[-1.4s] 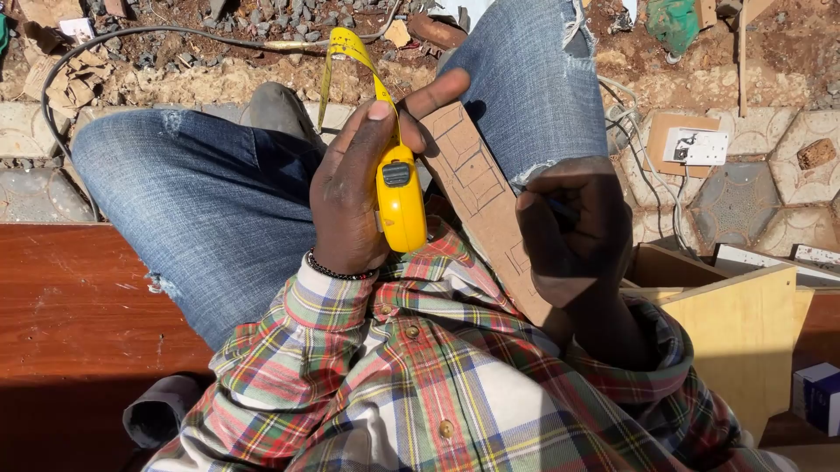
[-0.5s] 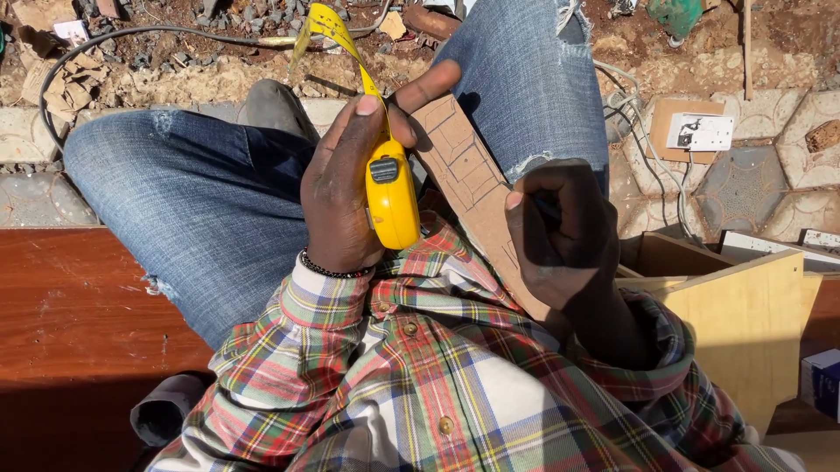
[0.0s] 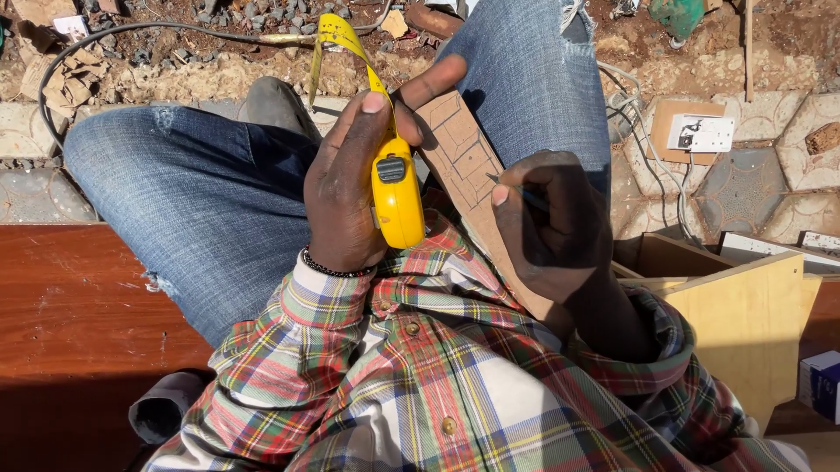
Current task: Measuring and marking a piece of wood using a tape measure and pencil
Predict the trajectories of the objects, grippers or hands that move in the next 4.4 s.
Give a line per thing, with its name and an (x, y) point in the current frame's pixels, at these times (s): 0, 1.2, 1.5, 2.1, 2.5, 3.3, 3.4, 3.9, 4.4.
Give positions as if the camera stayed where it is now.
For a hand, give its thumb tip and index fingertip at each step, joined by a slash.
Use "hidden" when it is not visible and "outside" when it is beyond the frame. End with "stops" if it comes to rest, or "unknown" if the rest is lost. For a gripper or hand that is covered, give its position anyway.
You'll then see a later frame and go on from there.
wood strip with sketches: (483, 202) (484, 203) (483, 204) (481, 204) (483, 204) (484, 205) (484, 207) (458, 212) (456, 209)
short blue pencil: (525, 194) (530, 192) (529, 193) (529, 194) (533, 192) (548, 195) (550, 195) (498, 149) (498, 145)
right hand: (505, 189)/(515, 184) (511, 183)/(520, 182) (509, 186)/(519, 181) (510, 185)/(518, 182) (513, 182)/(523, 178) (523, 183)/(534, 178) (524, 180)/(534, 175) (476, 144)/(484, 136) (479, 142)/(485, 135)

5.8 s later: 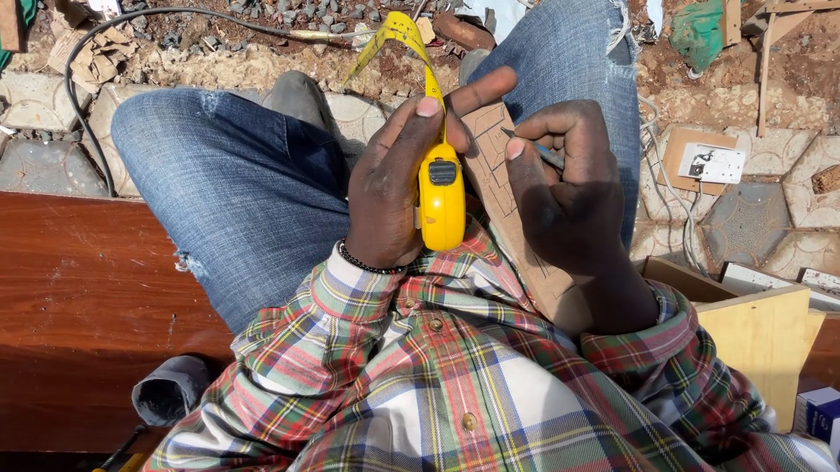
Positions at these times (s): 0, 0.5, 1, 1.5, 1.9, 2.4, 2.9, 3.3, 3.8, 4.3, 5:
wood strip with sketches: (509, 214) (514, 215) (529, 217) (520, 216) (521, 216) (523, 219) (524, 219) (520, 217) (514, 217) (508, 215) (517, 216)
short blue pencil: (542, 152) (552, 154) (598, 186) (564, 195) (566, 196) (563, 203) (564, 214) (550, 182) (547, 189) (537, 182) (560, 175)
right hand: (522, 144)/(527, 136) (534, 146)/(538, 138) (583, 174)/(591, 172) (545, 186)/(540, 178) (549, 182)/(541, 179) (547, 200)/(556, 185) (547, 208)/(551, 199) (534, 181)/(536, 175) (529, 185)/(535, 179) (519, 179)/(526, 173) (543, 169)/(551, 162)

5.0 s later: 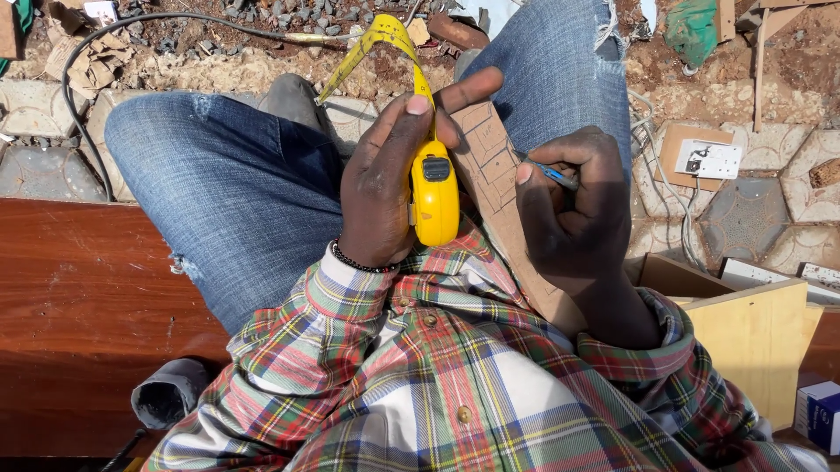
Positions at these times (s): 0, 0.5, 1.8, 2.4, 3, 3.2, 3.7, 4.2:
short blue pencil: (550, 172) (545, 188) (536, 186) (555, 191) (543, 190) (538, 188) (536, 170) (540, 167)
right hand: (532, 166)/(540, 159) (527, 179)/(532, 183) (518, 180)/(523, 178) (538, 184)/(542, 182) (524, 184)/(528, 183) (518, 184)/(521, 181) (524, 168)/(529, 157) (523, 161)/(528, 156)

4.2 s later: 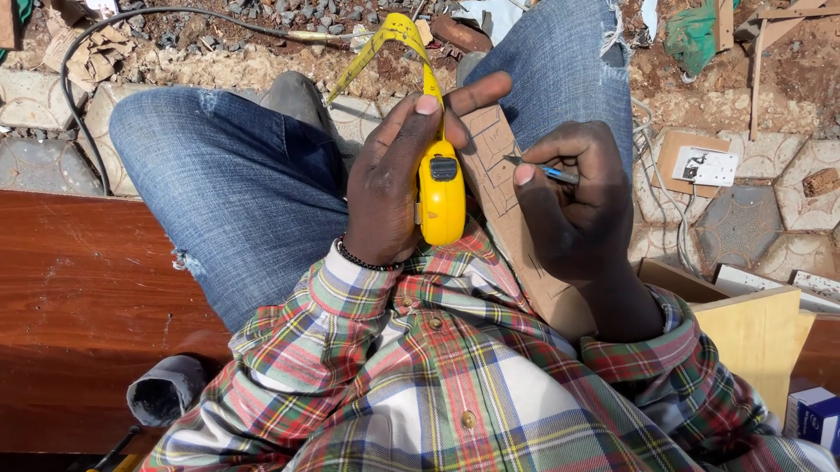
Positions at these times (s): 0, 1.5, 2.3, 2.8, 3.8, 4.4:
short blue pencil: (546, 170) (546, 187) (562, 180) stops
right hand: (530, 164)/(535, 159) (528, 183)/(527, 184) (547, 173)/(547, 167) stops

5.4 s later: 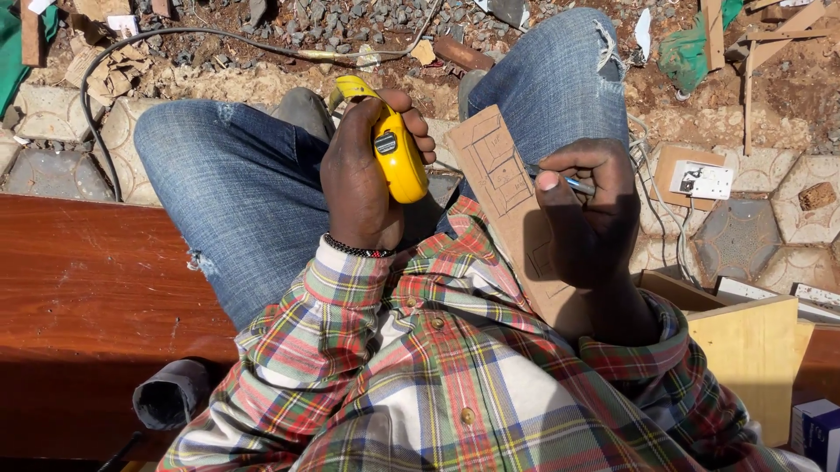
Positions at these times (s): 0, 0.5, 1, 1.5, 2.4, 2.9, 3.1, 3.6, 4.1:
yellow tape measure: (400, 159) (411, 166) (416, 167) (419, 165) (439, 192) (442, 195) (442, 195) (443, 196) (458, 211)
short blue pencil: (567, 181) (570, 181) (570, 181) (568, 182) (572, 182) (545, 186) (545, 192) (563, 188) (617, 187)
left hand: (372, 104)/(407, 100) (394, 110)/(422, 108) (407, 121)/(428, 112) (407, 124)/(428, 108) (449, 118)/(462, 120) (456, 118)/(467, 132) (457, 118)/(467, 132) (455, 119)/(471, 135) (476, 133)/(501, 155)
right hand: (552, 175)/(551, 167) (554, 172)/(554, 164) (555, 167)/(555, 165) (554, 168)/(553, 164) (559, 171)/(556, 165) (535, 178)/(530, 174) (530, 183)/(527, 181) (550, 180)/(548, 179) (603, 174)/(610, 167)

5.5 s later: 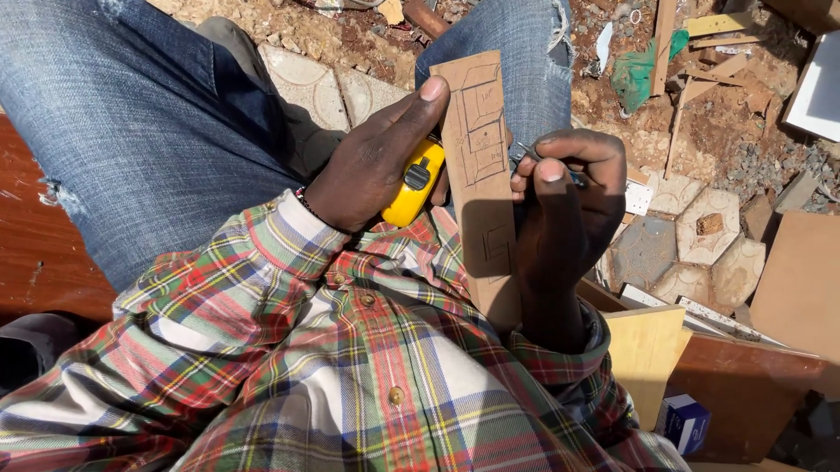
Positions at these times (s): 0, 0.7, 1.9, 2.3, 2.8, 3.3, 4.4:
yellow tape measure: (413, 184) (400, 168) stops
wood strip with sketches: (482, 190) (464, 172) (463, 173) (464, 176) (462, 175) stops
short blue pencil: (558, 168) (544, 160) (534, 135) (524, 135) (515, 206) (491, 203) (493, 203)
left hand: (437, 87)/(486, 102) (401, 63)/(468, 82) (405, 64)/(475, 61) (407, 64)/(472, 58) (404, 62)/(470, 71) (408, 63)/(467, 83) (408, 62)/(468, 80)
right hand: (548, 165)/(552, 156) (525, 151)/(531, 146) (509, 121)/(531, 115) (499, 122)/(518, 117) (500, 196)/(508, 196) (478, 192)/(483, 188) (482, 191)/(484, 193)

